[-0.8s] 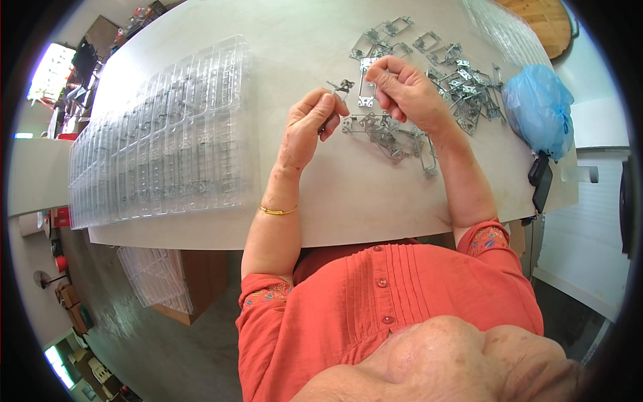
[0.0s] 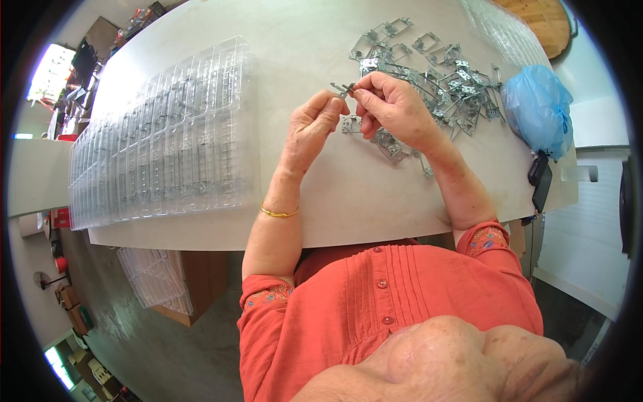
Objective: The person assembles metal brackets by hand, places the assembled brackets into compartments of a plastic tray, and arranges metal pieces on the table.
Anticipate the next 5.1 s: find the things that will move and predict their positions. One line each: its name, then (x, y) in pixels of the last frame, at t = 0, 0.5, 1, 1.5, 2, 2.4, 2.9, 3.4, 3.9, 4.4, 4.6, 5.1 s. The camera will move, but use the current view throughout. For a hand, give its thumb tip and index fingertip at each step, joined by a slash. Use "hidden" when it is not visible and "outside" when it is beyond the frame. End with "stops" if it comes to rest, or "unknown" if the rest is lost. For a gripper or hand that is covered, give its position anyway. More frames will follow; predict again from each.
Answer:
metal bracket: (342, 92) (352, 96) (357, 95) (352, 95) (341, 93) (336, 88) (306, 77) (198, 115) (200, 99) (210, 97) (211, 100) hidden
thin metal pin tool: (347, 88) (350, 84) (353, 79) (357, 75) (346, 93) (342, 94) (327, 118) (303, 188) (297, 236) stops
left hand: (338, 96)/(347, 112) (349, 105)/(351, 114) (358, 106)/(359, 111) (356, 107)/(351, 103) (343, 99)/(339, 94) (341, 99)/(341, 95) (306, 86)/(306, 82) (188, 113)/(190, 110) (186, 96)/(194, 94) (196, 96)/(202, 95) (198, 96)/(202, 97) (180, 98)/(183, 96)
right hand: (357, 91)/(354, 98) (360, 94)/(360, 106) (377, 72)/(375, 79) (363, 82)/(361, 82) (351, 98)/(352, 90) (348, 101)/(350, 93) (333, 122)/(340, 117) (315, 189)/(319, 182) (308, 235)/(315, 227) stops

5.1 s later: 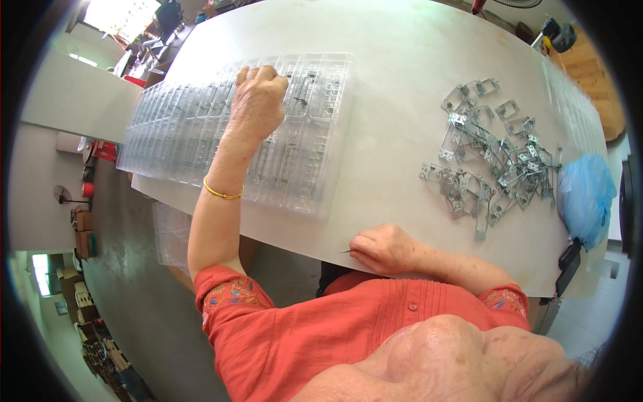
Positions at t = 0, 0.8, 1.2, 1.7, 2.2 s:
left hand: (278, 89)/(281, 89) (422, 176)/(429, 165) (427, 179)/(448, 166) (430, 175)/(446, 168) (431, 184)/(449, 171)

